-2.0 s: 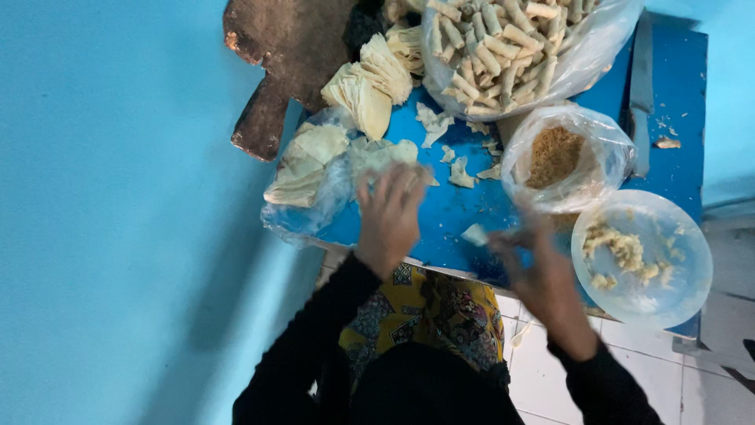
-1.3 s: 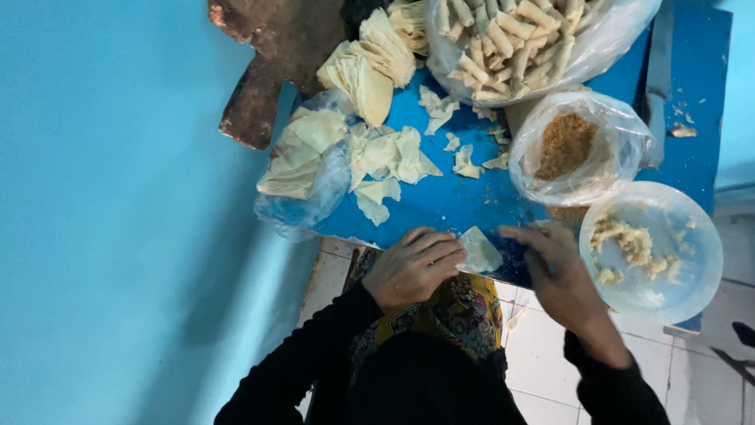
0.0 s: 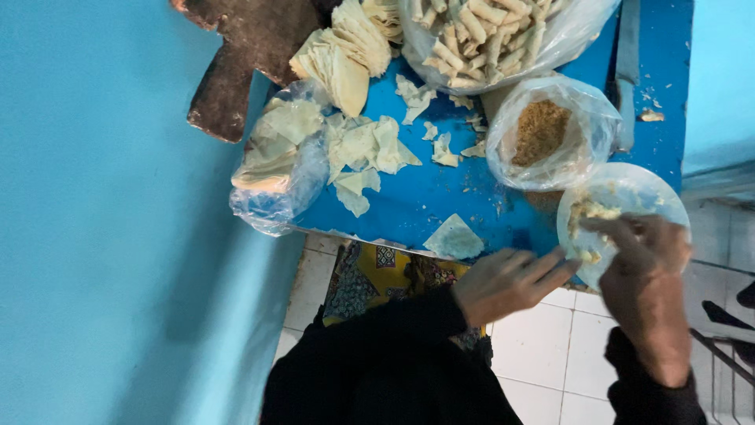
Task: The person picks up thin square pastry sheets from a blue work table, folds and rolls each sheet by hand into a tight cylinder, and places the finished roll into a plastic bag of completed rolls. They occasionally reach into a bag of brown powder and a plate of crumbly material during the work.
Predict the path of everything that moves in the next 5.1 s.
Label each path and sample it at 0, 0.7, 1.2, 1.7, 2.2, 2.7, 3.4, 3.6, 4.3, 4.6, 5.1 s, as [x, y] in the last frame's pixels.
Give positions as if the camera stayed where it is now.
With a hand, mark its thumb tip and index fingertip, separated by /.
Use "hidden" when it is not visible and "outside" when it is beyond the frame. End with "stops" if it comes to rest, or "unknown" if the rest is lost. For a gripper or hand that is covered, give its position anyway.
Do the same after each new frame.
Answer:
thin pastry sheet: [454, 238] [457, 236] [458, 238] [458, 238] [453, 233] [461, 239] [462, 234] [461, 230] [464, 225] stops
left hand: [544, 279]/[566, 260] [427, 264]/[442, 249] [428, 261]/[440, 250] [426, 250]/[426, 236] [436, 249]/[426, 242] [445, 251]/[436, 244] [442, 261]/[455, 246] [448, 253]/[457, 240] [444, 244]/[452, 235] [453, 231]/[446, 232] [445, 239]/[451, 222]
right hand: [621, 253]/[584, 229] [478, 239]/[466, 204] [554, 151]/[541, 125] [516, 137]/[525, 118] [456, 252]/[450, 232] [482, 242]/[490, 222] [480, 247]/[483, 221] [468, 257]/[472, 226] [467, 235]/[467, 206] [470, 232]/[469, 196] [472, 233]/[475, 208]

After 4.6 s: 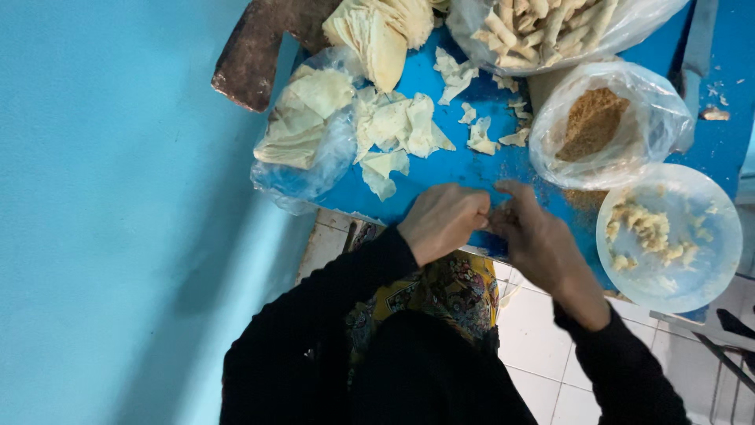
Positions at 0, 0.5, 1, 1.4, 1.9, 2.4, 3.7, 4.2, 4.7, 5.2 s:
thin pastry sheet: [492, 214] [494, 214] [494, 186] hidden hidden hidden hidden hidden hidden hidden
thin pastry sheet: hidden hidden hidden [424, 117] [446, 140] [463, 144] [484, 222] [471, 169] [476, 214] [476, 214]
left hand: [479, 221]/[470, 222] [470, 230]/[480, 213] [489, 221]/[477, 191] [424, 128]/[414, 119] [429, 133]/[450, 130] [431, 167]/[439, 143] [465, 238]/[473, 227] [468, 209]/[478, 197] [541, 263]/[563, 245] [600, 277]/[628, 261]
right hand: [498, 224]/[501, 187] [501, 226]/[508, 201] [497, 230]/[500, 187] [531, 127]/[539, 106] [466, 142]/[488, 84] [499, 128]/[509, 80] [538, 232]/[547, 187] [503, 243]/[528, 193] [666, 268]/[635, 230] [675, 256]/[657, 237]

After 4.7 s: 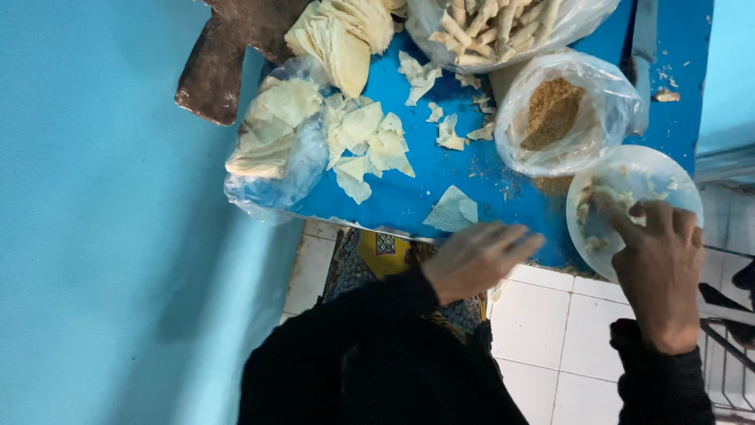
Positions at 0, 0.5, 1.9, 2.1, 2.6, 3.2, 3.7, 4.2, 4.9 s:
left hand: [520, 253]/[539, 234] [577, 262]/[602, 244] [439, 249]/[449, 227] [439, 247]/[447, 224] [442, 247]/[446, 226] [437, 221]/[428, 218] [444, 223]/[434, 223] [448, 240]/[454, 220] [446, 216]/[453, 198]
right hand: [639, 247]/[606, 213] [645, 235]/[626, 218] [490, 218]/[465, 189] [499, 211]/[480, 193] [525, 119]/[531, 99] [453, 218]/[457, 206] [494, 221]/[497, 201] [489, 223]/[490, 195] [467, 212]/[468, 175]

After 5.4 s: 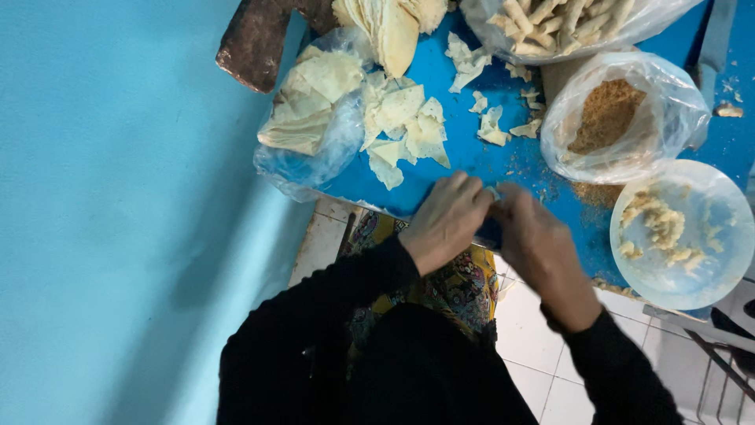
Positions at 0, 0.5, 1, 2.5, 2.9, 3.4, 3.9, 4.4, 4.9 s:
torn pastry sheet: hidden hidden hidden [417, 90] [457, 154] [490, 177] [447, 157] hidden hidden
small stack of pastry sheets: [399, 46] [399, 46] [399, 46] [399, 46] [399, 46] [399, 46] [399, 46] [398, 25] [401, 22]
left hand: [475, 209]/[481, 202] [474, 213]/[480, 204] [470, 225]/[473, 210] [402, 84]/[403, 84] [436, 120]/[456, 144] [468, 166]/[474, 164] [443, 155]/[441, 149] [410, 31]/[396, 11] [419, 14]/outside
right hand: [496, 207]/[500, 182] [499, 215]/[507, 186] [505, 220]/[504, 197] [525, 137]/[537, 100] [479, 147]/[502, 90] [516, 167]/[527, 122] [523, 183]/[540, 138] [527, 217]/[545, 174] [550, 248]/[566, 214]

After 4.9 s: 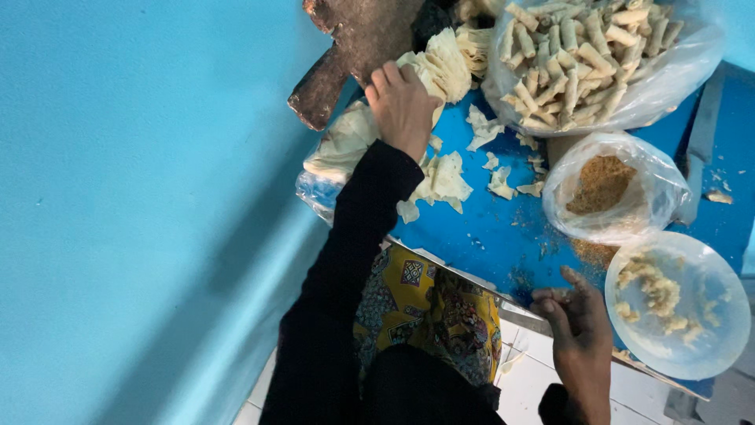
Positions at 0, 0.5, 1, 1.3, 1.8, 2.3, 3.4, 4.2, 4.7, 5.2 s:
small stack of pastry sheets: [429, 94] [422, 87] [486, 256] [434, 304] [528, 255] [482, 281] [461, 260] [413, 204] stops
left hand: [445, 91]/[407, 67] [442, 86]/[425, 66] [470, 257]/[464, 224] [395, 262]/[445, 224] [363, 285]/[405, 235] [406, 269]/[440, 247] [457, 274]/[456, 236] [477, 284]/[486, 257] [472, 288]/[478, 273] [474, 289]/[478, 274]
right hand: [548, 304]/[565, 273] [551, 317]/[564, 290] [490, 281]/[532, 226] [436, 324]/[459, 263] [528, 257]/[557, 216] [494, 286]/[515, 241] [484, 284]/[501, 243] [511, 284]/[511, 262] [528, 280]/[510, 256] [510, 278]/[506, 243]

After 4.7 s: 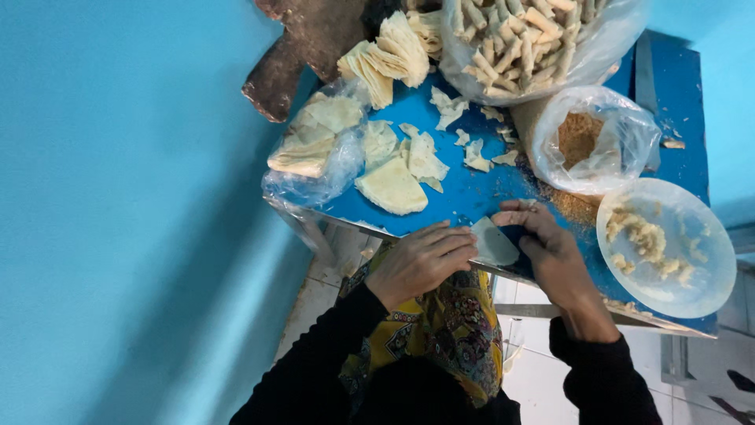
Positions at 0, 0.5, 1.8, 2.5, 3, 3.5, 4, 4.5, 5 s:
left hand: [468, 269]/[472, 251] [470, 268]/[472, 251] [471, 264]/[471, 250] [469, 265]/[461, 260] [460, 262]/[465, 258] [472, 269]/[480, 256] [472, 273]/[486, 256] [477, 269]/[486, 254] [477, 251]/[480, 252]
right hand: [523, 248]/[500, 227] [505, 250]/[494, 214] [550, 143]/[552, 118] [487, 245]/[491, 234] [520, 251]/[523, 236] [520, 247]/[522, 223] [524, 248]/[521, 222] [505, 254]/[507, 222] [504, 265]/[503, 238]

